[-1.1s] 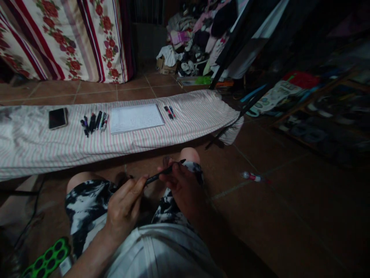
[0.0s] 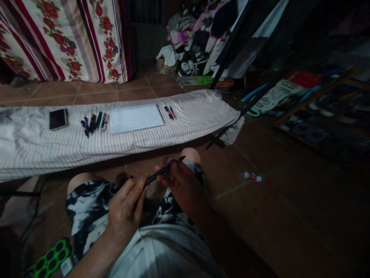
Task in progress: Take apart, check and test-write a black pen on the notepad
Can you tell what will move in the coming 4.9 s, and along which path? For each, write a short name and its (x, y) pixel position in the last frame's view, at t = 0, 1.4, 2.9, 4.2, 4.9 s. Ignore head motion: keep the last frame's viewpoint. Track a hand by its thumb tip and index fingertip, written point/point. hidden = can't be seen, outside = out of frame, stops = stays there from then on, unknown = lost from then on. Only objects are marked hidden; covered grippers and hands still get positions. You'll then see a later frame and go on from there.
black pen: (164, 171) (164, 171) (166, 170) (169, 173) (172, 173)
left hand: (147, 189)/(151, 179) (150, 185)/(153, 193) (145, 182)/(155, 185) (154, 194)/(159, 198) (158, 185)/(165, 194)
right hand: (172, 162)/(168, 164) (173, 162)/(168, 164) (178, 161)/(172, 162) (181, 161)/(174, 162) (185, 160)/(177, 162)

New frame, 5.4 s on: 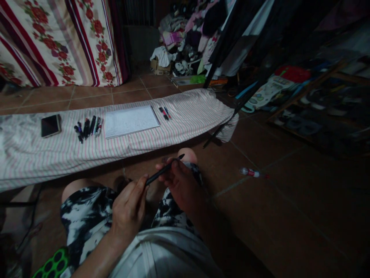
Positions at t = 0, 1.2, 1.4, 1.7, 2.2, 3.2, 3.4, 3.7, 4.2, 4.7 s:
black pen: (163, 171) (163, 175) (159, 174) (162, 172) (157, 174) (160, 174) (161, 175) (157, 177) (162, 175) (161, 174)
left hand: (147, 190)/(150, 179) (148, 191)/(153, 197) (145, 191)/(146, 187) (143, 188)/(145, 176) (144, 191)/(144, 185) (145, 195)/(146, 183) (146, 191)/(154, 188) (146, 194)/(150, 191) (145, 190)/(151, 190) (140, 199)/(150, 188)

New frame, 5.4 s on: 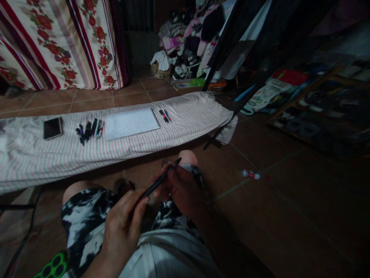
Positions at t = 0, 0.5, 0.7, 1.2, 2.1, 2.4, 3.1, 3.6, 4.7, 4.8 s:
black pen: (160, 181) (162, 178) (159, 178) (155, 176) (155, 175) (156, 178) (157, 162) (153, 144) (144, 137) (145, 138)
left hand: (145, 200)/(148, 192) (146, 193)/(150, 199) (148, 194)/(146, 189) (143, 190)/(142, 188) (142, 191)/(141, 186) (144, 193)/(145, 184) (146, 176)/(146, 173) (144, 159)/(143, 156) (146, 144)/(149, 148) (147, 145)/(150, 150)
right hand: (169, 168)/(162, 172) (173, 166)/(165, 168) (172, 168)/(164, 169) (168, 166)/(159, 160) (171, 162)/(162, 159) (172, 161)/(163, 158) (167, 146)/(160, 146) (158, 129)/(152, 132) (141, 133)/(139, 136) (142, 134)/(140, 137)

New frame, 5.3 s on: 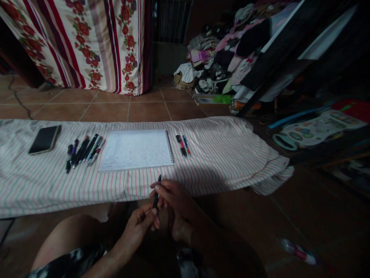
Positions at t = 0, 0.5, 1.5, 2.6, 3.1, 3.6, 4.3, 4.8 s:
black pen: (157, 195) (167, 177) (154, 154) (156, 149) (158, 146) stops
left hand: (160, 208)/(161, 218) (168, 185)/(169, 186) (152, 164)/(151, 161) (147, 158)/(148, 155) (139, 152)/(140, 147) (141, 154)/(143, 151) stops
right hand: (154, 185)/(149, 190) (167, 168)/(164, 170) (159, 143)/(157, 144) (169, 137)/(165, 134) (165, 139)/(164, 136) (163, 138)/(162, 138) (165, 137)/(164, 135) (163, 138)/(160, 139)

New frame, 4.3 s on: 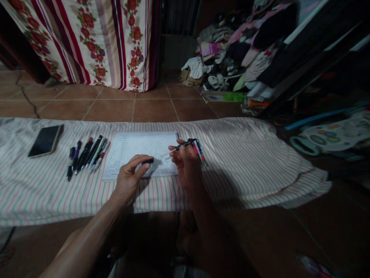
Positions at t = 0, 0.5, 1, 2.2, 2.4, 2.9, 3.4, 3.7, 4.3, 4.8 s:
black pen: (172, 152) (170, 153) (168, 155) (158, 158) (158, 158) (158, 158) (158, 162) (159, 163) (158, 161) (161, 159)
right hand: (181, 145)/(178, 142) (177, 146)/(173, 146) (175, 147)/(172, 147) (161, 156)/(158, 155) (160, 155)/(158, 155) (161, 156)/(158, 155) (164, 153)/(161, 156) (165, 152)/(163, 157) (164, 151)/(162, 154) (169, 149)/(167, 150)

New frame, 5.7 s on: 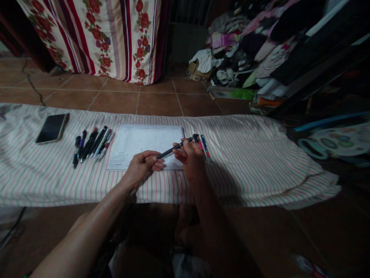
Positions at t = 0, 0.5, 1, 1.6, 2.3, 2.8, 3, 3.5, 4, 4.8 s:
left hand: (161, 158)/(160, 155) (161, 158)/(161, 155) (163, 158)/(161, 156) (163, 158)/(161, 156) (165, 161)/(163, 156) (161, 160)/(162, 157) (162, 159)/(162, 158) (164, 159)/(164, 164) stops
right hand: (184, 139)/(182, 140) (185, 140)/(183, 140) (182, 140)/(179, 140) (181, 140)/(178, 139) (176, 141)/(173, 142) (176, 144)/(171, 145) (176, 144)/(171, 146) (177, 144)/(172, 146) stops

